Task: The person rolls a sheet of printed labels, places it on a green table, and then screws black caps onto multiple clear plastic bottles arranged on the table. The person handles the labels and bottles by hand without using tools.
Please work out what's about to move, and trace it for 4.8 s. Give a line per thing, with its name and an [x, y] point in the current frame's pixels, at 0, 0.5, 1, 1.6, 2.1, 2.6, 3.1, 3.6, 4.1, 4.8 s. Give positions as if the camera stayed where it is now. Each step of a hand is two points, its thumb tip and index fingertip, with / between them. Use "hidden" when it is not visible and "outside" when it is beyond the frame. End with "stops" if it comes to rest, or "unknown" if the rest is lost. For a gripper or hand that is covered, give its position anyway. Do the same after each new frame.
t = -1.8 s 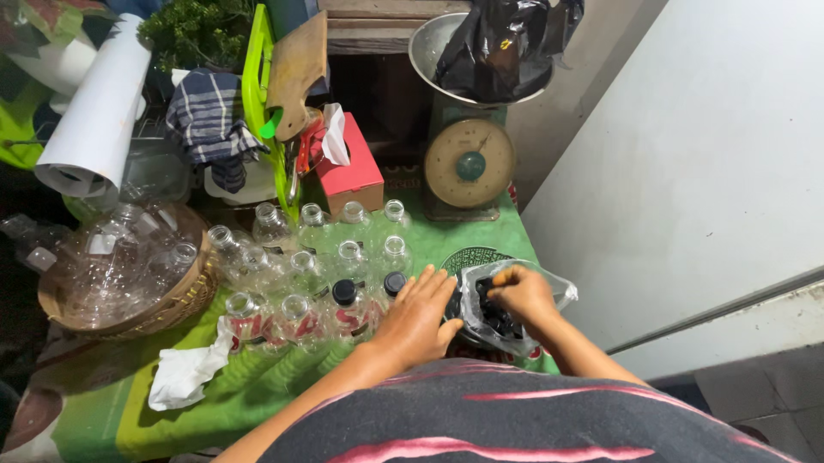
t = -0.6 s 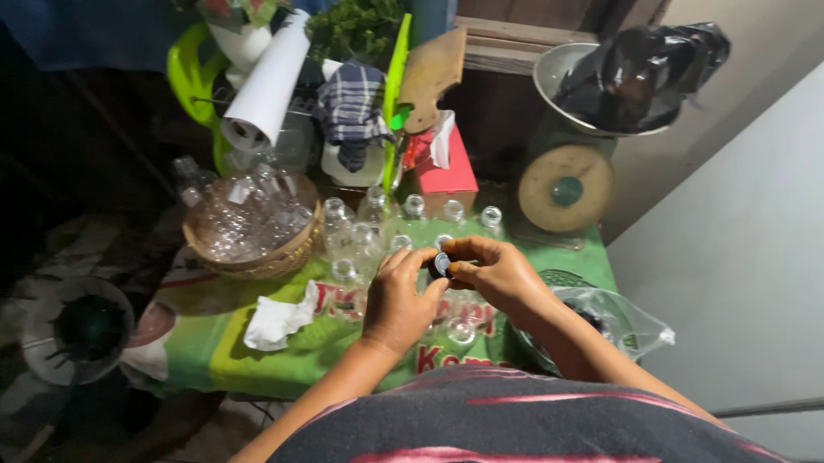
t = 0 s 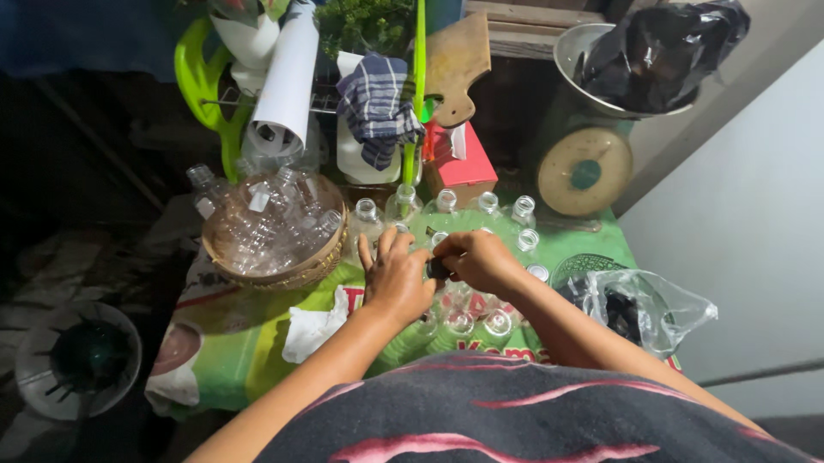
left hand: [433, 284]/[427, 260] [430, 287]/[427, 268] [430, 286]/[425, 269] [424, 289]/[420, 270] [436, 267]/[421, 232] [534, 274]/[521, 224] [618, 323]/[616, 273] [608, 319]/[608, 273] [601, 316]/[598, 271] [601, 313]/[596, 269]
right hand: [446, 263]/[437, 254] [443, 270]/[434, 261] [437, 270]/[431, 262] [436, 272]/[434, 259] [525, 238]/[529, 223] [648, 281]/[654, 266] [635, 324]/[634, 315] [587, 344]/[587, 316] [591, 340]/[595, 311] [596, 332]/[592, 314]

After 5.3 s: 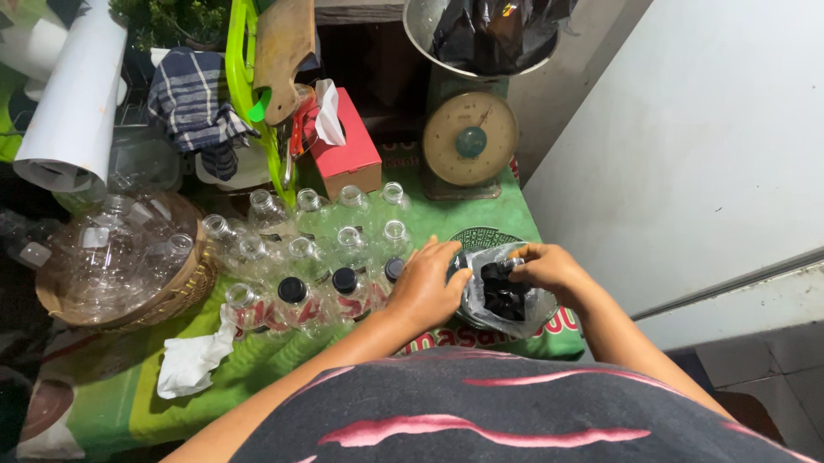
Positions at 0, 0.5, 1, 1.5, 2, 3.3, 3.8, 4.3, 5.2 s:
black bottle cap: hidden [463, 232] [441, 241] [452, 233] [430, 245] [225, 284] [235, 286] [239, 287] [229, 294]
black bottle cap: hidden [468, 262] [428, 280] [425, 281] [407, 294] [203, 303] hidden hidden hidden
left hand: [466, 272]/[455, 244] [437, 209]/[467, 230] [424, 229]/[446, 246] [431, 245]/[446, 253] [407, 258]/[416, 264] [216, 306]/[212, 282] [229, 338]/[234, 316] [232, 338]/[234, 314] [206, 299]/[197, 254]
right hand: [513, 276]/[507, 263] [471, 245]/[457, 226] [444, 243]/[434, 241] [460, 217]/[445, 222] [441, 232]/[432, 235] [230, 297]/[223, 266] [243, 300]/[235, 274] [247, 299]/[237, 276] [221, 281]/[228, 262]

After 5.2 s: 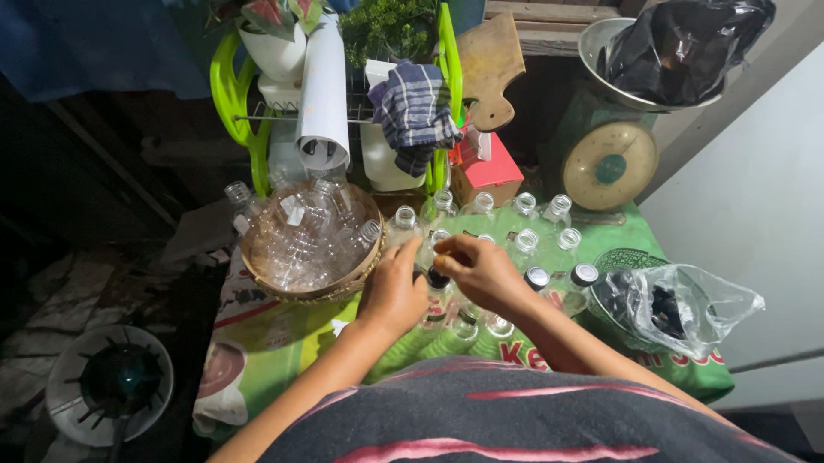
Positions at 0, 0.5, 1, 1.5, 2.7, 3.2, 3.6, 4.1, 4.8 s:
black bottle cap: hidden [474, 249] [550, 229] [618, 211] [585, 225] [580, 233] [579, 234] hidden hidden
black bottle cap: hidden hidden [514, 244] [540, 228] [534, 223] [540, 223] [538, 224] [556, 215] [562, 213]
left hand: [421, 278]/[417, 236] [467, 268]/[477, 214] [542, 244]/[522, 216] [551, 235]/[538, 216] [538, 224]/[528, 214] [542, 228]/[522, 220] [542, 232]/[520, 221] [554, 229]/[537, 209] [553, 231]/[535, 202]
right hand: [438, 263]/[436, 248] [470, 253]/[462, 243] [552, 234]/[543, 217] [603, 221]/[595, 204] [574, 236]/[577, 214] [572, 251]/[570, 224] [573, 253]/[570, 225] [575, 213]/[558, 215] [569, 210]/[553, 215]

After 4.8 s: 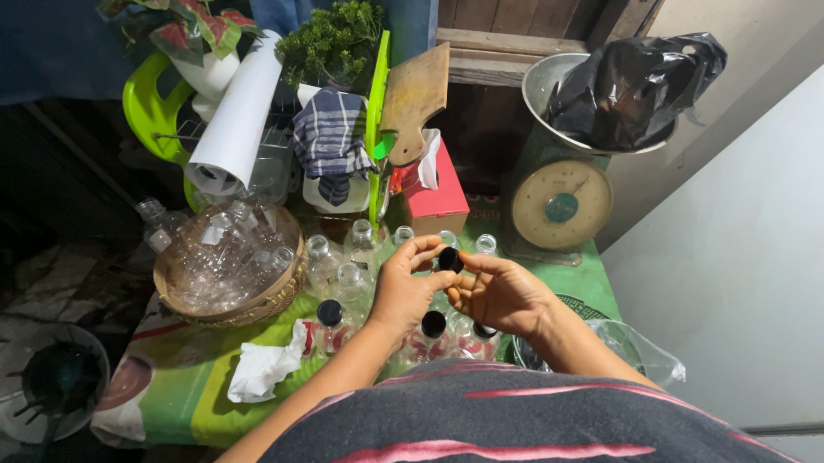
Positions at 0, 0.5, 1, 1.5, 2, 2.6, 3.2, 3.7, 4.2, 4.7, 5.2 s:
black bottle cap: [449, 260] [463, 262] [459, 269] [449, 274] [443, 274] stops
clear plastic bag of caps: [623, 350] [623, 350] [623, 350] [623, 350] [623, 350] [623, 350] [623, 350] [612, 356] [604, 358] [604, 363] [597, 364]
left hand: [450, 275]/[439, 242] [417, 305]/[413, 271] [411, 316]/[407, 273] [402, 311]/[403, 272] [403, 310]/[403, 272] [414, 300]/[409, 264] [523, 322]/[522, 273] [544, 350]/[552, 303] [536, 354]/[542, 305] unknown
right hand: [467, 255]/[453, 258] [459, 272]/[464, 246] [458, 283]/[460, 257] [447, 287]/[449, 263] [444, 290]/[441, 267] [466, 278]/[467, 251] [570, 333]/[600, 302] [581, 368]/[596, 344] [553, 384]/[562, 343] [564, 387]/[563, 347] [566, 388]/[563, 365]

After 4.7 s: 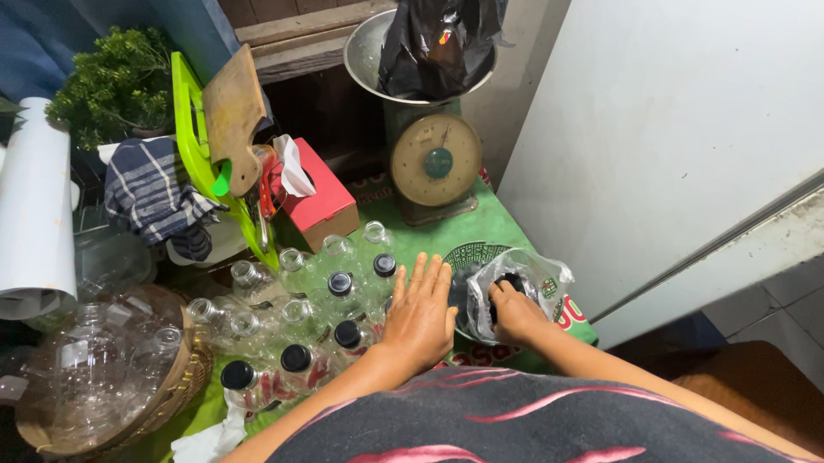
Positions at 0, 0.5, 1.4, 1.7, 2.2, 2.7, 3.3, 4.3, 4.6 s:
black bottle cap: hidden hidden [497, 252] [435, 273] [422, 257] [416, 273] [339, 270] [297, 299] [299, 298]
black bottle cap: hidden hidden hidden hidden [430, 303] [408, 308] [313, 320] [251, 320] [251, 317]
black bottle cap: hidden hidden hidden hidden [412, 313] [391, 321] [304, 335] [248, 339] [249, 336]
right hand: [501, 322]/[488, 287] [503, 322]/[495, 302] [499, 264]/[497, 258] [442, 292]/[440, 287] [431, 270]/[426, 266] [412, 289]/[413, 262] [334, 283]/[334, 262] [301, 313]/[288, 289] [304, 311]/[288, 289]

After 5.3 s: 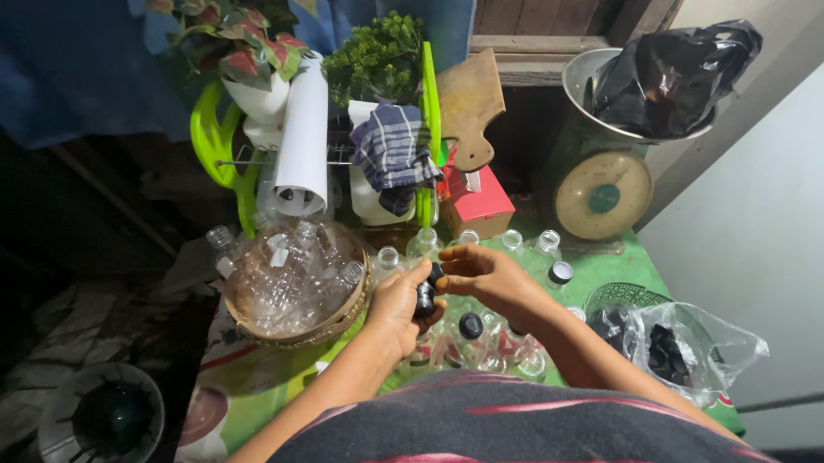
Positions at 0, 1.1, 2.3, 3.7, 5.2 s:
black bottle cap: [425, 297] [386, 337] [386, 333] [396, 279] [395, 253]
black bottle cap: [424, 309] hidden [384, 344] [378, 327] [376, 305]
left hand: [428, 259]/[429, 271] [391, 311]/[393, 309] [396, 311]/[395, 305] [368, 283]/[383, 299] [378, 303]/[377, 284]
right hand: [443, 283]/[439, 257] [434, 290]/[437, 260] [427, 293]/[424, 266] [390, 295]/[389, 273] [396, 266]/[386, 243]

